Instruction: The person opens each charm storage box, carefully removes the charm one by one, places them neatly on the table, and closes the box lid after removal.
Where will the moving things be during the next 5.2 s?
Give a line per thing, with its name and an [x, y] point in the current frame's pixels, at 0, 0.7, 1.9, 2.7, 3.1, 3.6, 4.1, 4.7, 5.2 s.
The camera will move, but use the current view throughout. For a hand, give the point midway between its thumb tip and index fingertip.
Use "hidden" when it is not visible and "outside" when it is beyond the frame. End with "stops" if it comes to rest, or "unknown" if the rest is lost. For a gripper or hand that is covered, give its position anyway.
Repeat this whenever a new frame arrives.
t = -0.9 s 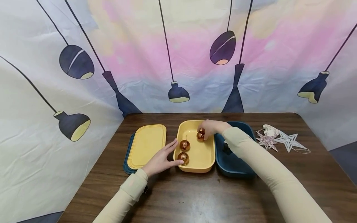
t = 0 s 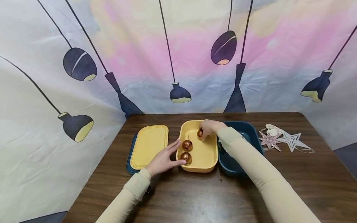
shiny copper ball ornament: [201, 133] [201, 134] [200, 126] [202, 119] [197, 118] [206, 105] [228, 99] [256, 99] [278, 99]
right hand: [197, 138] [198, 138] [195, 129] [195, 121] [190, 119] [200, 107] [223, 100] [251, 100] [272, 99]

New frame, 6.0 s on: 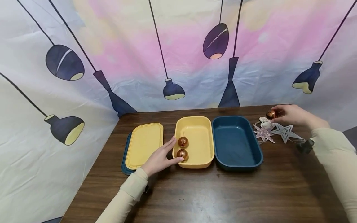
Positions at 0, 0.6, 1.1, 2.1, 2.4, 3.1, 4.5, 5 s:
shiny copper ball ornament: [272, 115] [275, 125] [276, 132] [277, 137] [277, 137] stops
right hand: [268, 115] [271, 126] [274, 133] [271, 137] [270, 134] [264, 124] [239, 111] [226, 110]

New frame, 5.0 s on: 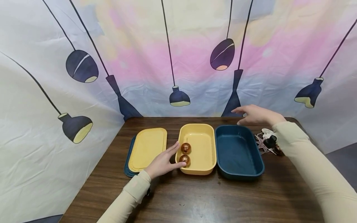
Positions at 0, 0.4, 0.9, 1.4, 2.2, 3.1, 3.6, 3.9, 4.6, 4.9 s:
right hand: [230, 118] [222, 115] [215, 114] [208, 115] [190, 125] [184, 131] [182, 134] [181, 137] [180, 144] [179, 148]

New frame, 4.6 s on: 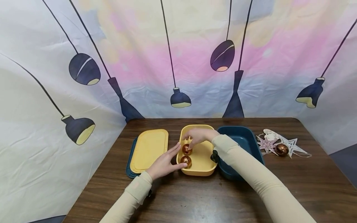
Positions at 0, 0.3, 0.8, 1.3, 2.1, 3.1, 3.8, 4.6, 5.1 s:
shiny copper ball ornament: [187, 149] [187, 149] [187, 149] [187, 149] [185, 134] [180, 113] [181, 102] [196, 91] [210, 87]
right hand: [181, 145] [180, 149] [181, 152] [181, 152] [179, 137] [172, 115] [173, 103] [189, 92] [201, 89]

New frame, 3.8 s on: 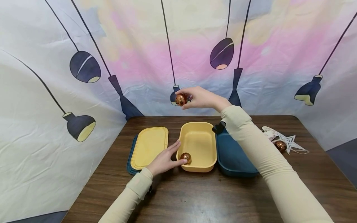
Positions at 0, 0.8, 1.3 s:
shiny copper ball ornament: [181, 100] [196, 89] [209, 85]
right hand: [173, 101] [189, 90] [201, 87]

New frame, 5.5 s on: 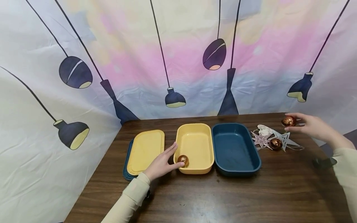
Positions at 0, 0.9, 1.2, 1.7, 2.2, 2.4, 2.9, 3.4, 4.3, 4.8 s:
shiny copper ball ornament: [289, 121] [293, 138] [294, 141] [293, 145] [292, 145] stops
right hand: [282, 121] [287, 137] [289, 141] [289, 145] [289, 146] [289, 147] [288, 147] [288, 148] [278, 139] [267, 131]

